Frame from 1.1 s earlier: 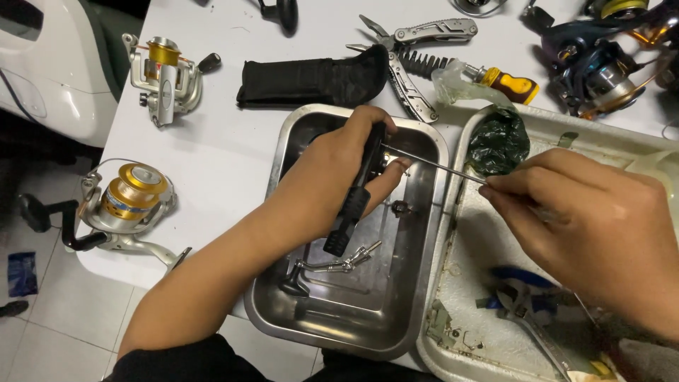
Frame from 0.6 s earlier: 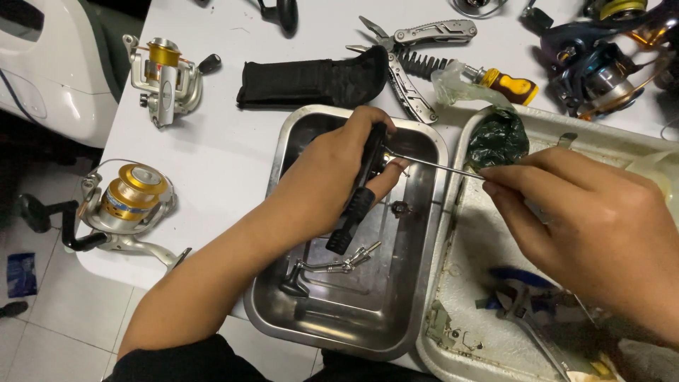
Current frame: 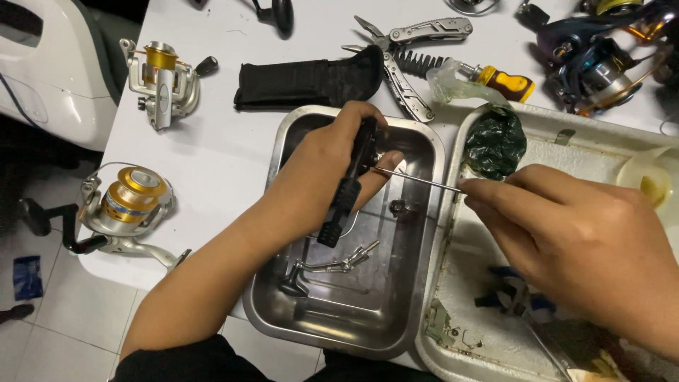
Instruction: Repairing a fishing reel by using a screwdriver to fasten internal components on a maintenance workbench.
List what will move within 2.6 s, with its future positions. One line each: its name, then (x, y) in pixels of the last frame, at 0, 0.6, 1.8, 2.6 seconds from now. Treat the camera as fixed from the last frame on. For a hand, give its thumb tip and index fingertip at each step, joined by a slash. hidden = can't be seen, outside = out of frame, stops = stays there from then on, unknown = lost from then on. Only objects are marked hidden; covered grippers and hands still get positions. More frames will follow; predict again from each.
thin metal screwdriver: (446, 188) (439, 184) (437, 175) (438, 173)
left hand: (395, 160)/(377, 127) (394, 149)/(374, 123) (392, 160)/(372, 121) (385, 174)/(375, 126)
right hand: (475, 201)/(478, 185) (464, 205)/(460, 183) (461, 180)/(466, 174) (456, 183)/(455, 169)

